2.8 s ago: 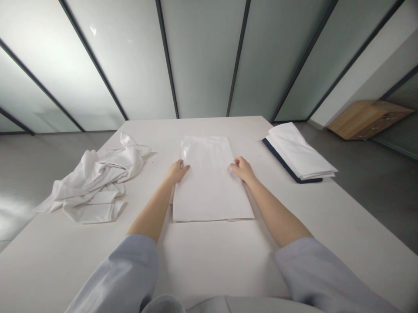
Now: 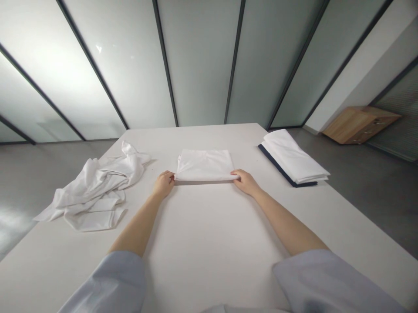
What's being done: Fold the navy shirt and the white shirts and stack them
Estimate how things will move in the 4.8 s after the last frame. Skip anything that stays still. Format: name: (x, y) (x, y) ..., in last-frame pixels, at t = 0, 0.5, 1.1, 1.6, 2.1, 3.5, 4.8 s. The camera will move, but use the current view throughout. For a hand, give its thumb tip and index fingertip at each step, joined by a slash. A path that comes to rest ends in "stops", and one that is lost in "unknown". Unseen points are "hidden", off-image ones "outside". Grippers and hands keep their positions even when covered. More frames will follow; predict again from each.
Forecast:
white shirt: (205, 165) (207, 165) (207, 164) (206, 166) (209, 168) (205, 176) (203, 178)
left hand: (172, 181)/(177, 177) (181, 179)/(178, 178) (176, 175)/(177, 177) (175, 180)/(176, 169) (180, 184)/(186, 172) (181, 174)/(179, 177) (201, 173)/(197, 167)
right hand: (236, 181)/(230, 176) (236, 180)/(231, 177) (235, 181)/(230, 178) (235, 182)/(230, 177) (235, 178)/(233, 177) (232, 173)/(235, 181) (205, 173)/(204, 168)

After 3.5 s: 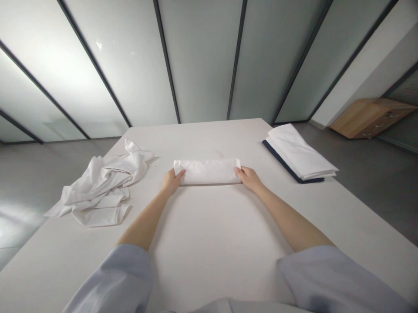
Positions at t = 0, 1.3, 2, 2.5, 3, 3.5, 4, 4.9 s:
white shirt: (208, 172) (206, 175) (200, 174) (222, 182) (225, 182) (266, 164) (300, 139) (296, 145)
left hand: (184, 170)/(182, 174) (204, 169)/(200, 163) (182, 170)/(176, 165) (181, 170)/(179, 170) (181, 170)/(179, 170) (180, 171)/(178, 170) (178, 172)/(177, 171) (181, 176)/(176, 172)
right hand: (235, 169)/(238, 178) (207, 169)/(207, 164) (213, 169)/(212, 165) (224, 177)/(232, 173) (227, 177)/(229, 174) (270, 157)/(276, 159) (312, 125)/(313, 132) (306, 134)/(309, 140)

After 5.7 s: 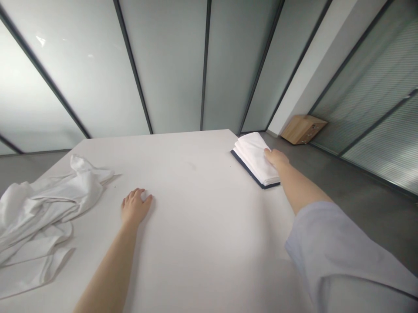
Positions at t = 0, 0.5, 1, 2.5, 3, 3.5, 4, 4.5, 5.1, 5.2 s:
white shirt: (42, 217) (42, 217) (42, 217) (42, 217) (42, 217) (42, 217) (62, 207) (179, 177) stops
left hand: (149, 195)/(145, 191) (149, 196)/(146, 191) (149, 195)/(145, 191) (160, 198)/(156, 189) unknown

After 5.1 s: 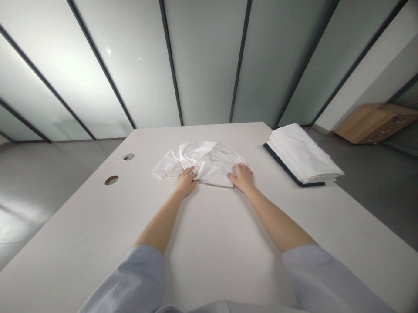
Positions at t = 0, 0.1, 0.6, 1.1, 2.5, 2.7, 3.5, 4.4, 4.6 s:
left hand: (194, 182)/(199, 177) (193, 182)/(199, 177) (194, 182)/(198, 180) (196, 179)/(194, 181) (199, 181)/(195, 170) (194, 173)/(195, 175) (198, 179)/(194, 167) (200, 185)/(186, 167) (200, 184)/(182, 170)
right hand: (230, 174)/(232, 168) (232, 173)/(235, 163) (231, 179)/(223, 170) (255, 166)/(252, 161) (208, 191)/(205, 178) (219, 183)/(216, 177) (211, 189)/(206, 181) (215, 179)/(214, 174) (211, 179)/(213, 176)

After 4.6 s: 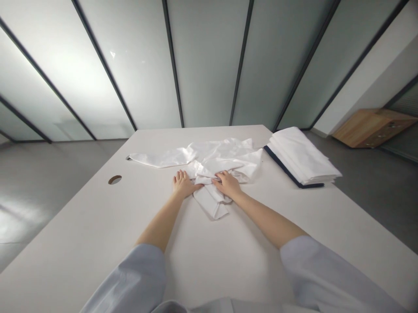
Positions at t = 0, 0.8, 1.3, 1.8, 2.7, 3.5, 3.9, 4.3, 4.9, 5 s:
white shirt: (210, 163) (220, 166) (221, 169) (212, 171) (211, 173) (212, 177) (214, 191) (213, 194) (211, 205) (212, 204)
left hand: (202, 185)/(184, 171) (203, 187)/(201, 175) (200, 180)/(203, 180) unknown

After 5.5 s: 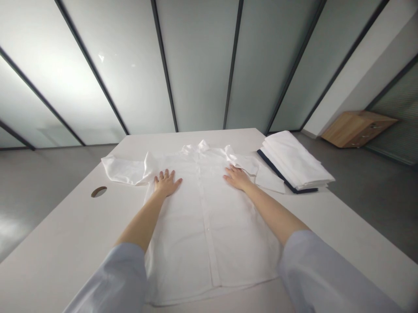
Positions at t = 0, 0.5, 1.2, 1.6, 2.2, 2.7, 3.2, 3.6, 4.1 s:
left hand: (181, 180)/(173, 172) (187, 182)/(183, 173) (186, 180)/(184, 171) (184, 172)/(184, 183) (191, 189)/(196, 179) (183, 196)/(182, 190) (184, 181)/(185, 179) (182, 182)/(185, 174) (169, 209)/(175, 202)
right hand: (225, 177)/(225, 170) (253, 171)/(251, 172) (222, 159)/(222, 164) (226, 178)/(224, 181) (224, 180)/(225, 170) (229, 177)/(228, 170) (221, 182)/(225, 168) (226, 175)/(222, 165) (238, 176)/(239, 167)

